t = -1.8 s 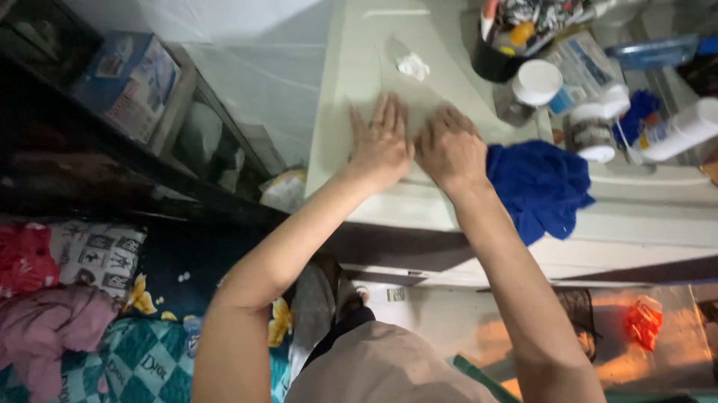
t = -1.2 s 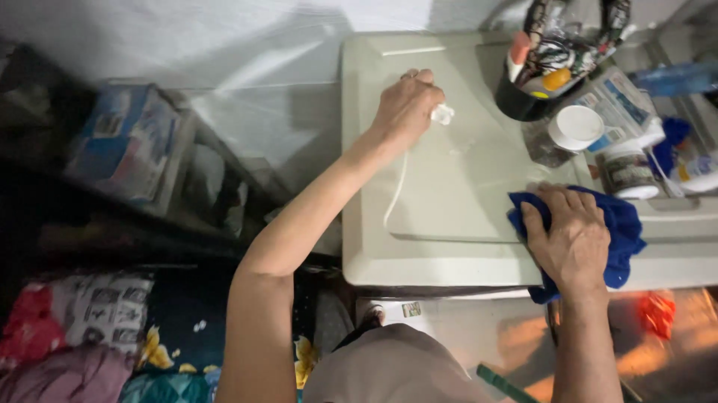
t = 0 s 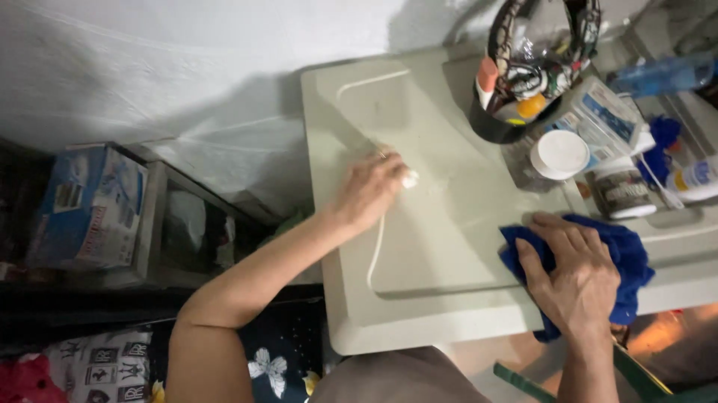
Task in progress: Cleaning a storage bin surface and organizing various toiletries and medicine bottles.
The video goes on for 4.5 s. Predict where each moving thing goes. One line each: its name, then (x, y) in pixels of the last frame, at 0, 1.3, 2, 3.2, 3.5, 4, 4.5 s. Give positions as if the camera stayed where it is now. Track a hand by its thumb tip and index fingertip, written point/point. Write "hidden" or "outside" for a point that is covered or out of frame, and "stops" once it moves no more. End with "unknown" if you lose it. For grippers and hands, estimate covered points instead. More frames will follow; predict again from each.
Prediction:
crumpled white tissue: (409, 179) (396, 113) (390, 76) (465, 120) (425, 140) (437, 148) (436, 105)
left hand: (393, 175)/(401, 173) (378, 98)/(389, 95) (387, 71)/(382, 72) (457, 101)/(463, 96) (415, 142)/(419, 141) (427, 137)/(429, 132) (419, 109)/(431, 91)
right hand: (521, 243)/(532, 224) (533, 245)/(542, 231) (534, 244)/(543, 229) (538, 236)/(550, 229) (539, 238)/(555, 227) (539, 246)/(554, 235) (554, 245)/(566, 236)

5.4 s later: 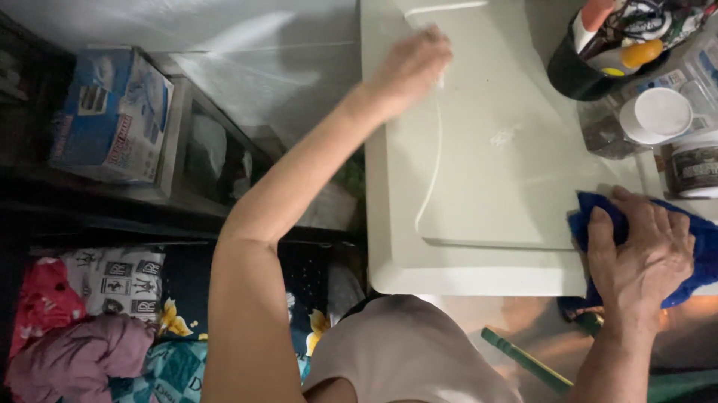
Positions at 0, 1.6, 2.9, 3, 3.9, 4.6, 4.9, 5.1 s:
blue cloth: (645, 249) (645, 249) (600, 153) (570, 190) (391, 72) (488, 44) (497, 32) (471, 39)
left hand: (434, 59)/(451, 56) (602, 350)/(617, 349) (683, 138)/(624, 105) (607, 205)/(574, 183) (413, 72)/(399, 36) (537, 46)/(556, 21) (555, 30)/(568, 3) (504, 39)/(519, 9)
right hand: (607, 228)/(617, 214) outside outside outside/(713, 206) outside/(680, 137) (683, 128)/(641, 137) (678, 126)/(642, 141) (675, 120)/(644, 141)

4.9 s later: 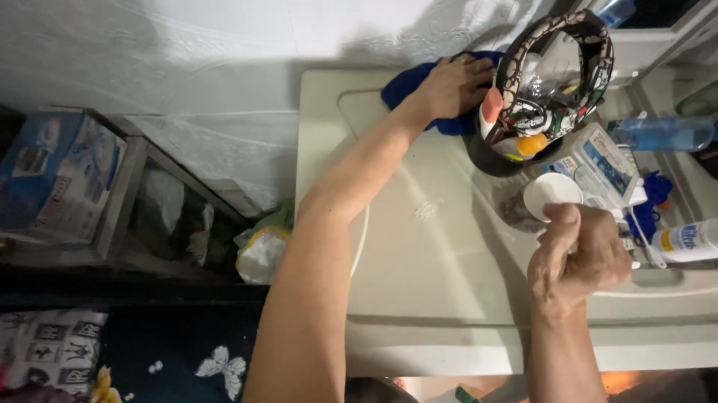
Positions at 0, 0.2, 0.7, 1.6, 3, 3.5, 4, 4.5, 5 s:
blue cloth: (440, 93) (416, 99) (347, 105) (340, 295) (338, 202) (377, 113) (411, 91) (360, 104) (347, 151)
left hand: (488, 96)/(499, 73) (443, 101)/(455, 75) (364, 101)/(352, 66) (363, 340)/(358, 311) (352, 200)/(340, 164) (409, 106)/(405, 79) (469, 100)/(484, 71) (387, 103)/(392, 66) (379, 170)/(366, 125)
right hand: (577, 207)/(552, 216) (576, 201)/(555, 215) (590, 209)/(570, 215) unknown

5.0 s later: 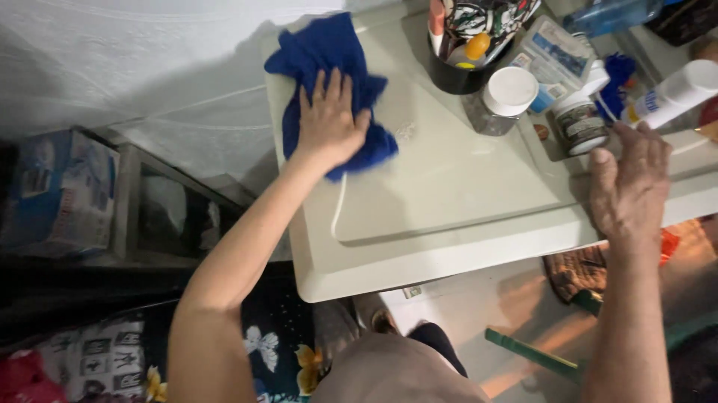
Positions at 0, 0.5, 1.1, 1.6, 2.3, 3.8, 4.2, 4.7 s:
blue cloth: (331, 98) (384, 164) (406, 166) stops
black toiletry cup: (466, 58) (466, 58) (478, 51) (474, 51) (453, 21) (428, 23) (418, 27) (425, 24)
clear jar with white lid: (504, 98) (504, 98) (505, 92) (490, 114) (488, 112) (479, 111) (472, 116) (473, 114)
patterned headbands with bow: (488, 13) (488, 13) (488, 13) (488, 13) (488, 13) (488, 13) (488, 13) outside
left hand: (364, 113)/(343, 77) (426, 171)/(403, 132) (453, 90)/(449, 51) (450, 86)/(444, 60) (429, 54)/(421, 33) (408, 54)/(402, 14) (403, 59)/(376, 19) outside
right hand: (600, 151)/(620, 134) (575, 136)/(612, 107) (477, 126)/(502, 71) (469, 147)/(486, 85) (471, 143)/(487, 85) (473, 145)/(481, 83) stops

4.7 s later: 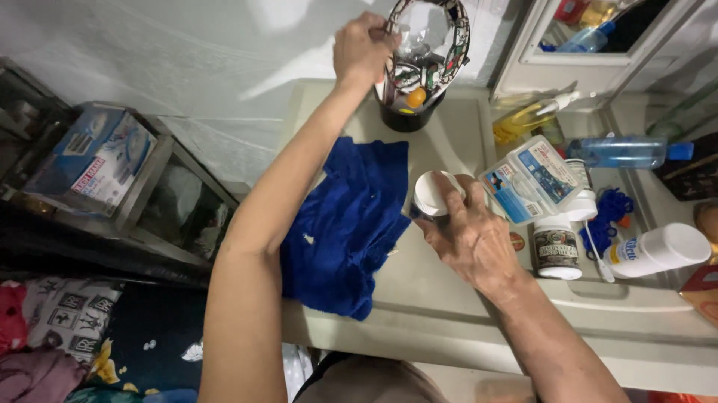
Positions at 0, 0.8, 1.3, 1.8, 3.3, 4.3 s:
black toiletry cup: (407, 103) (407, 103) (407, 103) (405, 105) (459, 315) (431, 305)
clear jar with white lid: (435, 197) (464, 180) (475, 180) (465, 195) stops
patterned headbands with bow: (426, 43) (378, 112) (354, 182) (332, 226) stops
tube with orange cap: (415, 98) (415, 98) (415, 98) (415, 98) (415, 98) (399, 246)
left hand: (400, 35)/(381, 26) (337, 91)/(334, 85) (325, 148)/(326, 140) (384, 127)/(381, 98) (413, 316)/(420, 293) (381, 242)/(403, 227)
right hand: (422, 224)/(440, 172) (446, 203)/(475, 159) (459, 202)/(493, 162) (471, 197)/(498, 171) (479, 304)/(501, 266) (444, 322)/(489, 295)

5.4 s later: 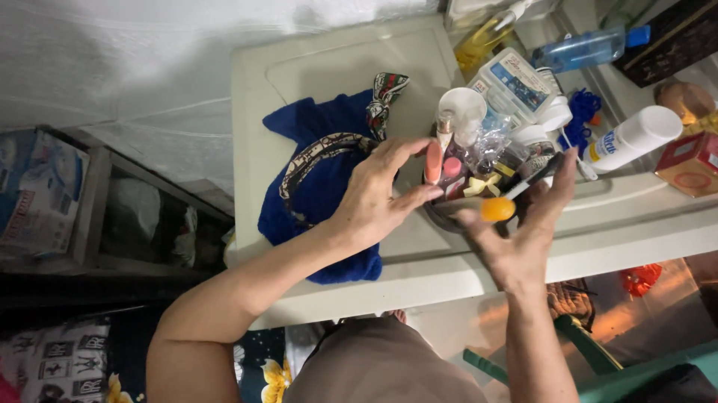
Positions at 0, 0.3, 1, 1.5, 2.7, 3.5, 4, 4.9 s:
white tube with coral cap: (433, 162) (420, 166) hidden hidden (429, 195) (429, 195) (429, 195) hidden
small clear bottle with pink cap: (452, 171) (452, 171) (446, 181) (451, 185) (444, 142) (451, 194) (443, 193) (443, 193)
plastic-wrapped spray bottle: (482, 140) (482, 140) (482, 140) (482, 140) (482, 140) (482, 140) (469, 152) (502, 151)
left hand: (437, 194)/(427, 142) (429, 193)/(422, 148) (449, 189)/(433, 167) (467, 158)/(436, 143) (437, 113)/(413, 93) (460, 183)/(444, 160) (448, 152)/(455, 122) (510, 153)/(484, 129)
right hand: (461, 219)/(574, 155) (480, 215)/(562, 161) (471, 210)/(519, 161) (477, 205)/(507, 165) (480, 206)/(507, 167) (480, 210)/(505, 169) (462, 227)/(500, 158) (458, 213)/(514, 161)

